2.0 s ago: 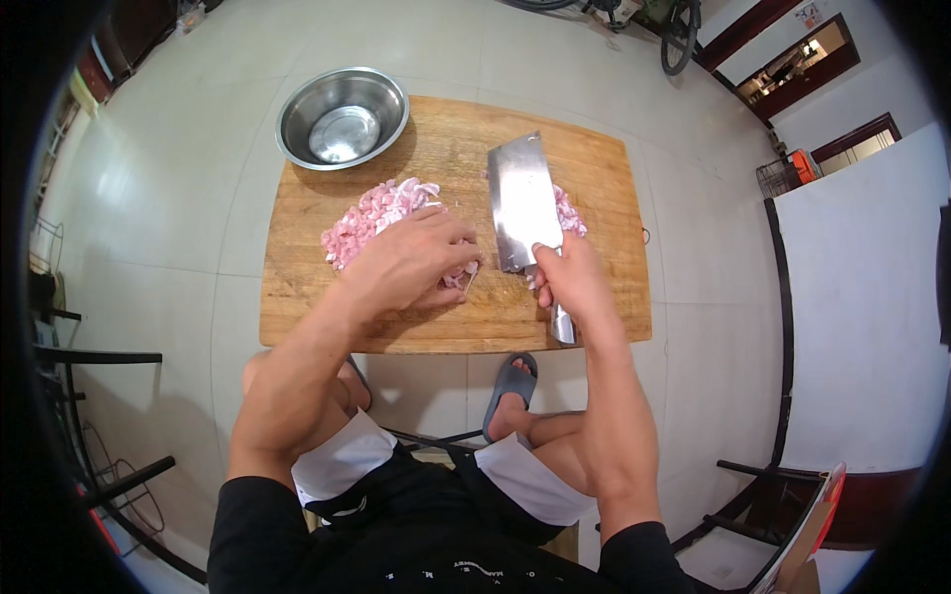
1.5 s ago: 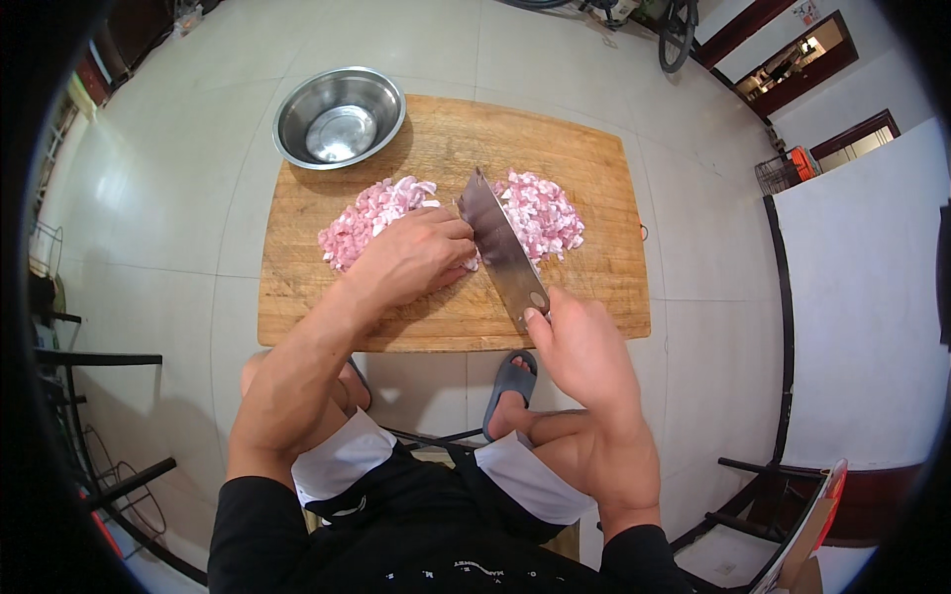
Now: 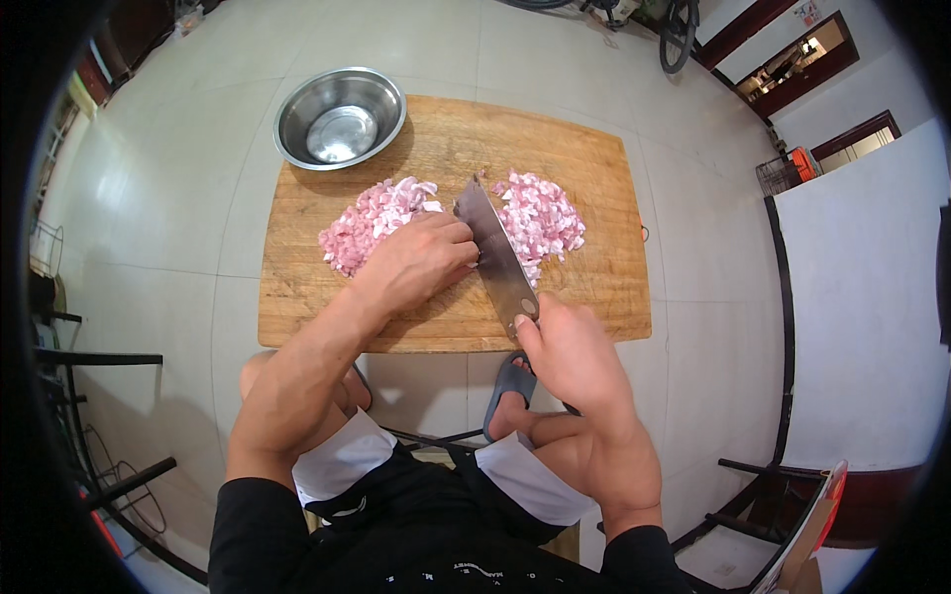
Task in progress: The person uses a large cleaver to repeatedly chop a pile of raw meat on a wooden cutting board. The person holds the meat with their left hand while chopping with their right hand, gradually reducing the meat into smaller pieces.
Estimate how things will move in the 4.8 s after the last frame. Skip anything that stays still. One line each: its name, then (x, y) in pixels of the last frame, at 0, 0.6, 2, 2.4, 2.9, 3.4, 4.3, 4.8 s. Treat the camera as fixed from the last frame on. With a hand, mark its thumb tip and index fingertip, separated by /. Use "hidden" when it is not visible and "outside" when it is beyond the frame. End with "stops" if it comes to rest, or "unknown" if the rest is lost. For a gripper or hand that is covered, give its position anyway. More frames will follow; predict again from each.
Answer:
large steel cleaver: (496, 254) (478, 198) (489, 251) (476, 218) (500, 203) (537, 235) (477, 215) (536, 221)
left hand: (465, 270)/(459, 262) (461, 271)/(462, 262) (461, 261)/(458, 242) (460, 261)/(454, 251) (468, 263)/(464, 252) (464, 253)/(463, 234) (462, 274)/(459, 256) (462, 274)/(470, 255)
right hand: (523, 318)/(537, 327) (499, 258)/(512, 266) (513, 316)/(528, 331) (491, 285)/(505, 296) (514, 242)/(514, 257) (559, 279)/(565, 295) (499, 277)/(513, 290) (549, 264)/(549, 282)

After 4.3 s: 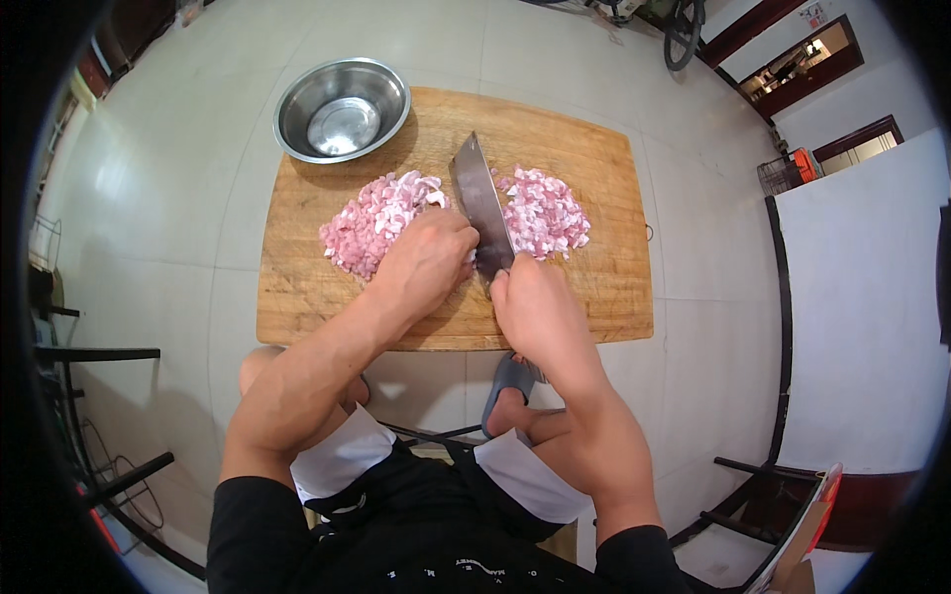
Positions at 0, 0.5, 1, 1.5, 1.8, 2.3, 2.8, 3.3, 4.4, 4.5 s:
large steel cleaver: (483, 211) (542, 218) (501, 258) (485, 232) (475, 201) (501, 246) (489, 215) (508, 207) (541, 219) (562, 214)
left hand: (465, 270)/(463, 252) (467, 270)/(475, 251) (458, 266)/(461, 253) (460, 257)/(459, 249) (461, 258)/(461, 248) (466, 241)/(463, 220) (466, 245)/(465, 242) (477, 262)/(468, 247) (445, 286)/(470, 246) (454, 284)/(476, 243)
right hand: (504, 274)/(518, 287) (555, 261)/(554, 280) (527, 321)/(541, 332) (498, 309)/(514, 318) (493, 266)/(506, 272) (524, 302)/(536, 317) (508, 280)/(522, 292) (520, 249)/(521, 263) (548, 284)/(546, 276) (555, 280)/(551, 274)

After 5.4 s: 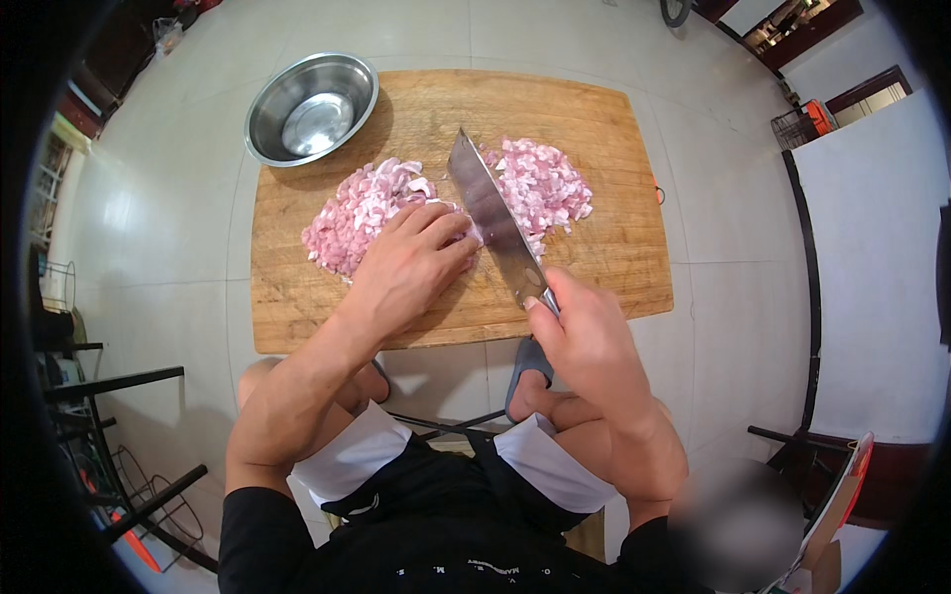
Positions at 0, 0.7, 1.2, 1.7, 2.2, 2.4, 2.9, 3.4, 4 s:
large steel cleaver: (495, 218) (481, 196) (495, 222) (491, 179) (531, 185) (515, 222) (491, 216) (483, 184) (471, 177)
right hand: (535, 301)/(548, 301) (512, 276)/(526, 283) (530, 289)/(545, 294) (516, 230)/(521, 239) (562, 247)/(571, 262) (554, 284)/(571, 290) (532, 287)/(549, 290) (513, 243)/(532, 247) (506, 242)/(524, 245)

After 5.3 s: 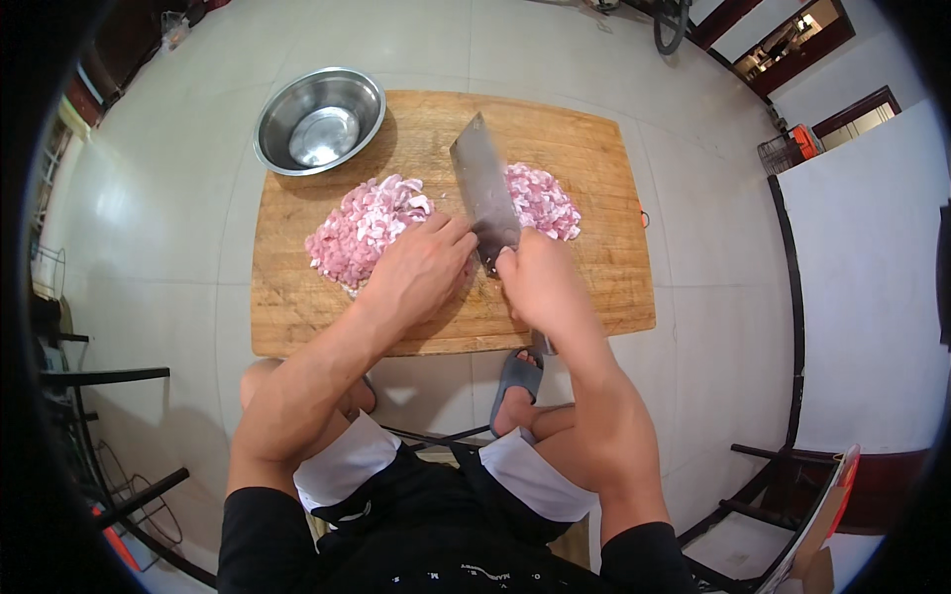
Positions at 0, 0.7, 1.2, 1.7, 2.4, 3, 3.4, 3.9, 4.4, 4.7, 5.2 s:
large steel cleaver: (486, 198) (498, 247) (479, 223) (481, 214) (472, 191) (519, 205) (488, 247) (476, 220) (505, 206) (523, 215) (478, 250)
left hand: (457, 269)/(465, 248) (460, 267)/(459, 250) (461, 267)/(458, 256) (462, 273)/(462, 255) (463, 268)/(459, 258) (462, 262)/(461, 244) (462, 266)/(458, 259) (464, 270)/(458, 266) (460, 271)/(459, 256) (454, 271)/(454, 243) (454, 265)/(450, 246)
right hand: (506, 251)/(515, 260) (526, 309)/(539, 320) (504, 291)/(518, 303) (511, 267)/(523, 277) (497, 244)/(510, 254) (540, 256)/(549, 271) (519, 309)/(533, 318) (498, 282)/(514, 297) (532, 247)/(532, 262) (548, 268)/(557, 284) (510, 324)/(526, 335)

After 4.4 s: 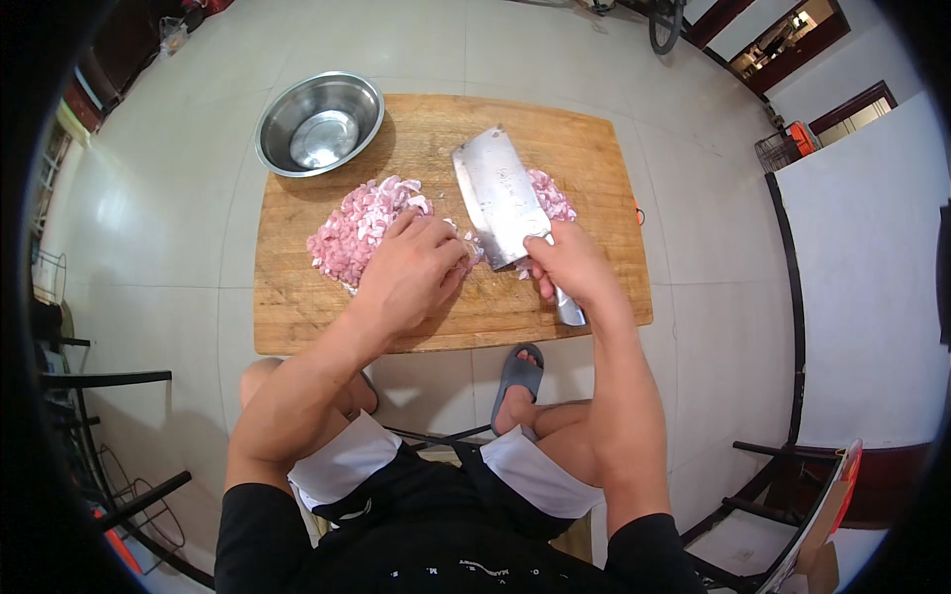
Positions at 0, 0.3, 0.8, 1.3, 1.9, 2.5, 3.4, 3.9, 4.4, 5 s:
large steel cleaver: (502, 205) (519, 214) (475, 248) (456, 190) (482, 226) (520, 221) (495, 252) (497, 258) (471, 224) (522, 208)
left hand: (459, 270)/(458, 255) (452, 270)/(452, 242) (452, 264)/(448, 245) (451, 265)/(448, 250) (452, 254)/(445, 221) (448, 233)/(438, 205) (456, 248)/(450, 236) (458, 254)/(447, 252) (460, 253)/(450, 252) (453, 262)/(449, 255)
right hand: (529, 245)/(529, 260) (545, 265)/(553, 281) (508, 320)/(524, 331) (477, 254)/(494, 258) (511, 277)/(519, 286) (546, 274)/(557, 289) (530, 315)/(548, 320) (533, 320)/(549, 332) (502, 291)/(518, 300) (543, 246)/(541, 260)

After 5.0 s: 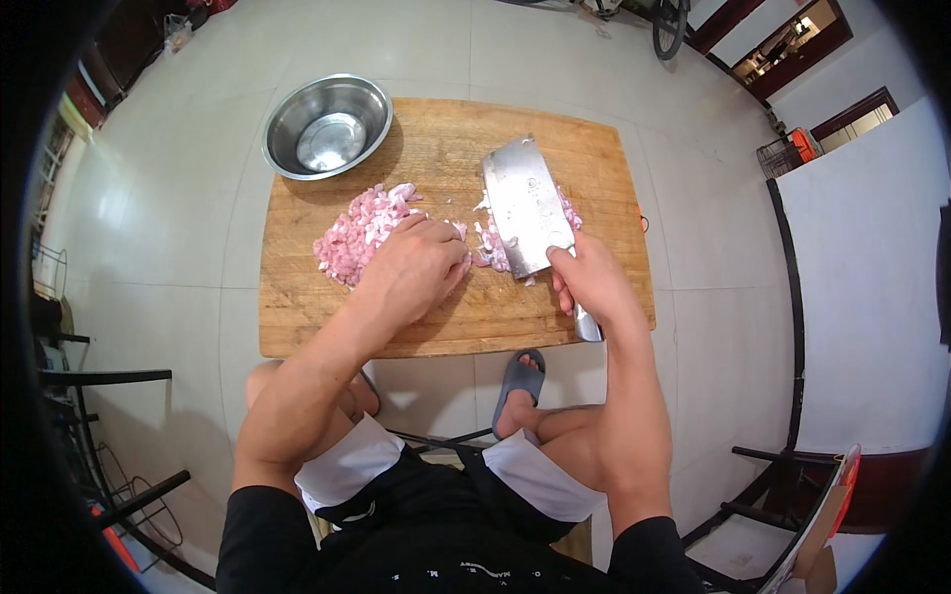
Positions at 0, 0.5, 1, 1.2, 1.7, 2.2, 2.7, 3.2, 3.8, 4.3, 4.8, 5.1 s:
large steel cleaver: (529, 214) (497, 260) (479, 224) (467, 207) (516, 210) (490, 248) (481, 244) (475, 192) (514, 232) (473, 226) (516, 228) (554, 220)
left hand: (460, 267)/(456, 259) (459, 269)/(458, 256) (457, 267)/(452, 259) (455, 268)/(450, 259) (456, 267)/(456, 254) (457, 264)/(456, 250) (458, 258)/(454, 249) (461, 261)/(456, 252) (447, 288)/(471, 256) (457, 286)/(468, 269) (445, 289)/(466, 262) (452, 271)/(465, 232)
right hand: (550, 252)/(548, 266) (525, 324)/(539, 334) (511, 290)/(525, 294) (493, 270)/(510, 280) (537, 250)/(535, 268) (519, 311)/(534, 322) (507, 312)/(521, 321) (498, 242)/(505, 260) (537, 286)/(550, 296) (506, 292)/(520, 297) (544, 267)/(544, 283) (559, 271)/(557, 283)

